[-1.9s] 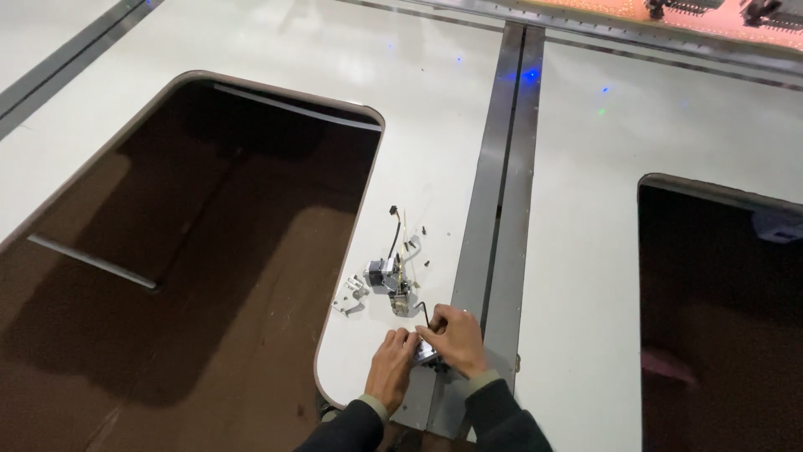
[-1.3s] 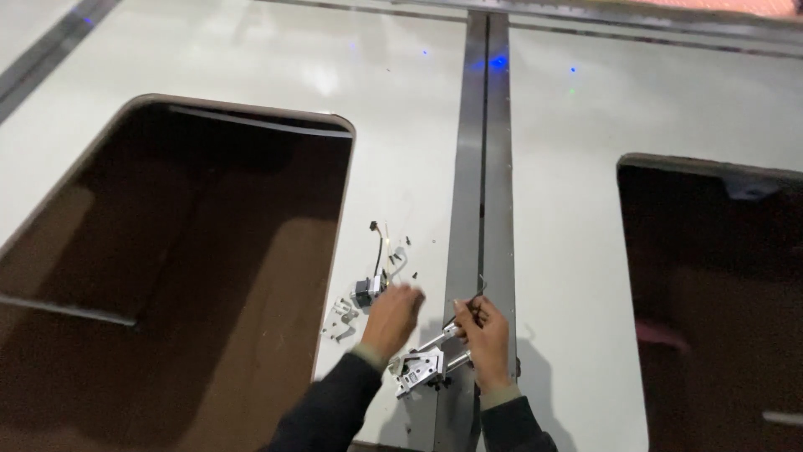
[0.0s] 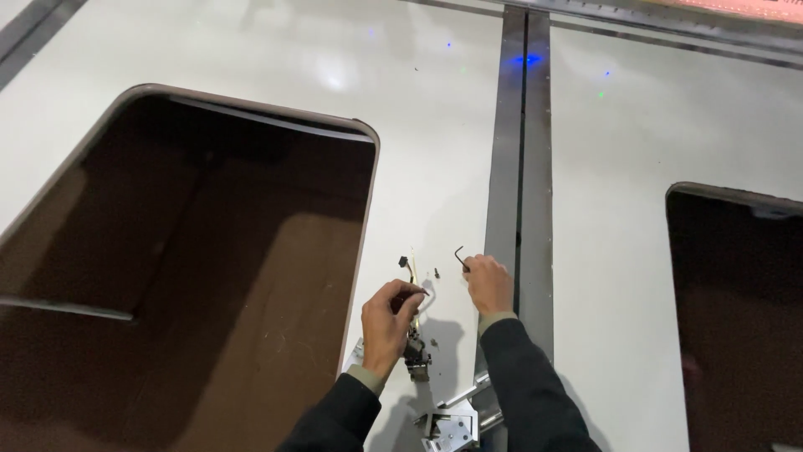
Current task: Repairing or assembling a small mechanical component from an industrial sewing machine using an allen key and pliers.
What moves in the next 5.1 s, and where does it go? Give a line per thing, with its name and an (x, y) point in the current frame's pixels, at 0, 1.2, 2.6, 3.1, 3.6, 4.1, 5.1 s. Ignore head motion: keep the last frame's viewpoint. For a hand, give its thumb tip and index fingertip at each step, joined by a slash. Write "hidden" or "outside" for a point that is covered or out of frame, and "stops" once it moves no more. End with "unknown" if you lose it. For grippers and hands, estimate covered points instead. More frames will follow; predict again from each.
black allen key: (460, 259) (494, 379) (488, 384) (514, 417) (521, 409) (508, 408) (441, 383)
small black screw: hidden (472, 375) (477, 395) (470, 396) (464, 398) (463, 400) hidden
left hand: (421, 293)/(422, 298) (470, 389)/(473, 387) (480, 412)/(474, 401) (467, 411)/(480, 396) (461, 405)/(462, 402) (461, 410)/(461, 402) (450, 418)/(444, 416)
right hand: (465, 270)/(468, 274) (474, 387)/(475, 385) (482, 406)/(480, 396) (500, 408)/(504, 390) (506, 408)/(503, 396) (493, 408)/(493, 399) (443, 403)/(444, 406)

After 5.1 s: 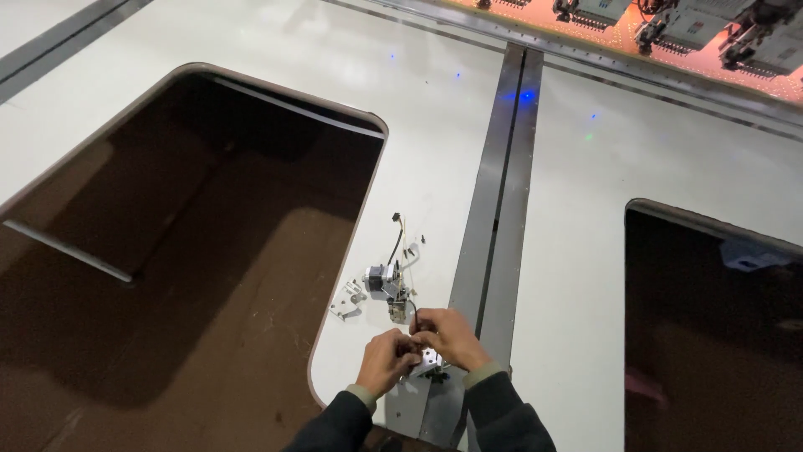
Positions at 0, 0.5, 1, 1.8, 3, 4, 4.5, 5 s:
black allen key: (415, 318) (410, 328) (410, 329) (410, 332) (422, 345) (437, 334) (442, 323) (440, 324)
silver bracket assembly with rods: (428, 359) (425, 363) (429, 368) (427, 370) (429, 367) (418, 353) (419, 343) (416, 334)
left hand: (420, 357)/(414, 356) (420, 376)/(411, 354) (416, 364)/(423, 352) (420, 357)/(430, 352) (443, 375)/(423, 356) (427, 366)/(400, 333) (429, 353)/(416, 334) (426, 347)/(411, 330)
right hand: (415, 335)/(415, 336) (406, 344)/(417, 342) (404, 348)/(413, 343) (407, 339)/(408, 338) (402, 310)/(407, 310) (449, 313)/(446, 320) (460, 303)/(460, 328) (466, 317)/(448, 319)

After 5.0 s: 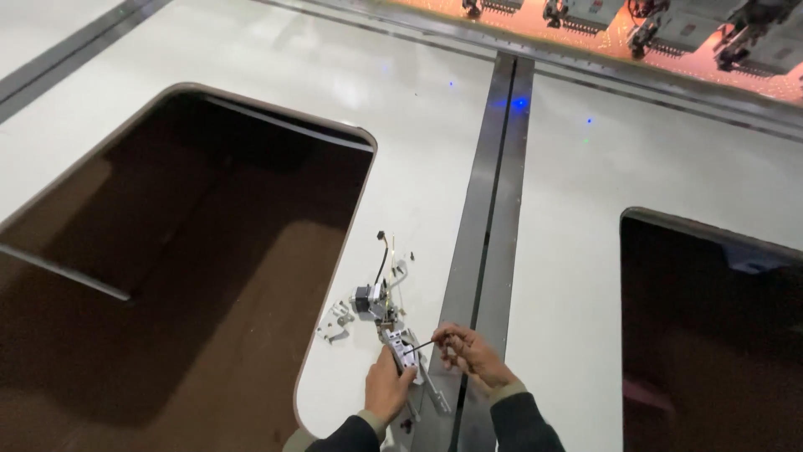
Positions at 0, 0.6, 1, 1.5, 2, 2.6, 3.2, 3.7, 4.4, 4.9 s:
right hand: (449, 338)/(432, 339) (450, 331)/(442, 341) (441, 312)/(434, 324) (455, 315)/(442, 324) (461, 330)/(450, 343) (457, 335)/(443, 348) (454, 332)/(440, 344) (458, 325)/(439, 327) (448, 332)/(440, 328) (454, 339)/(449, 346)

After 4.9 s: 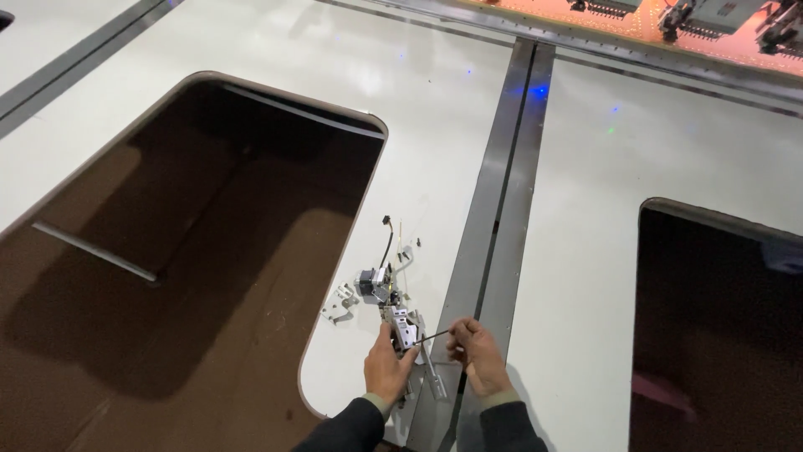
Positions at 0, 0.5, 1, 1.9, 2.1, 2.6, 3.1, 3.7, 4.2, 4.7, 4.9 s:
black allen key: (435, 335) (431, 333) (437, 329) (431, 336) (432, 336) (434, 332) (438, 334) (436, 333) (430, 337) (426, 338) (419, 334)
right hand: (456, 325)/(452, 331) (462, 318)/(441, 314) (455, 322)/(456, 344) (448, 311)/(447, 335) (453, 304)/(444, 336) (451, 310)/(445, 341) (451, 319)/(454, 326) (450, 322)/(452, 354) (441, 328)/(440, 327) (438, 328)/(433, 332) (426, 325)/(422, 331)

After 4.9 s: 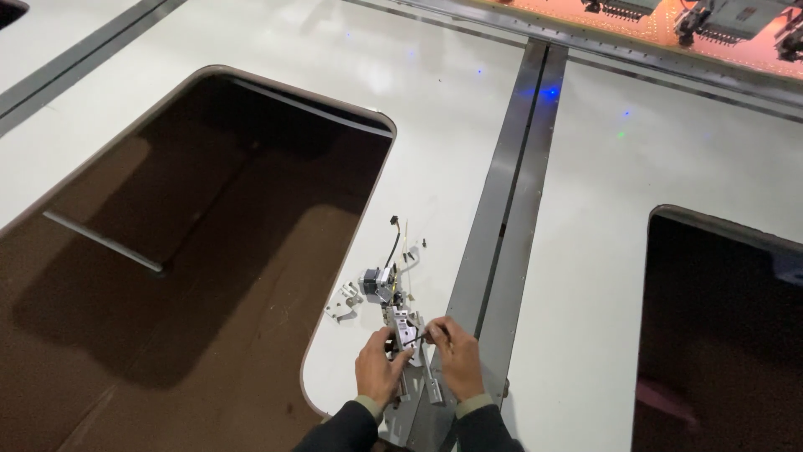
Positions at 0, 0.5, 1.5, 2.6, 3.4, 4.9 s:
right hand: (430, 327)/(425, 332) (449, 333)/(418, 344) (451, 311)/(430, 338) (452, 333)/(459, 368) (478, 344)/(444, 327) (418, 343)/(418, 339)

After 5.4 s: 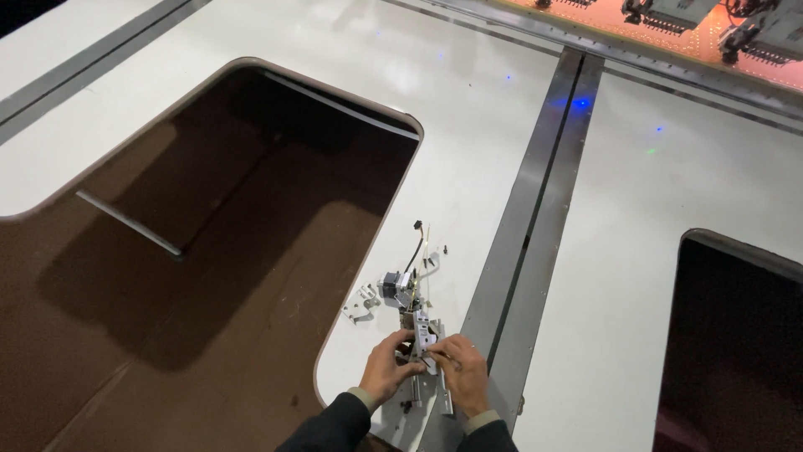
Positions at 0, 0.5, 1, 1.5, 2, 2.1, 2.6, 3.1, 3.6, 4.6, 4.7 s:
right hand: (430, 352)/(428, 346) (430, 351)/(430, 352) (428, 350)/(432, 352) (428, 351)/(439, 362) (430, 355)/(432, 358) (447, 352)/(445, 351) (438, 356)/(438, 355) (440, 351)/(441, 360) (438, 352)/(428, 366) (435, 339)/(432, 339) (434, 339)/(432, 340)

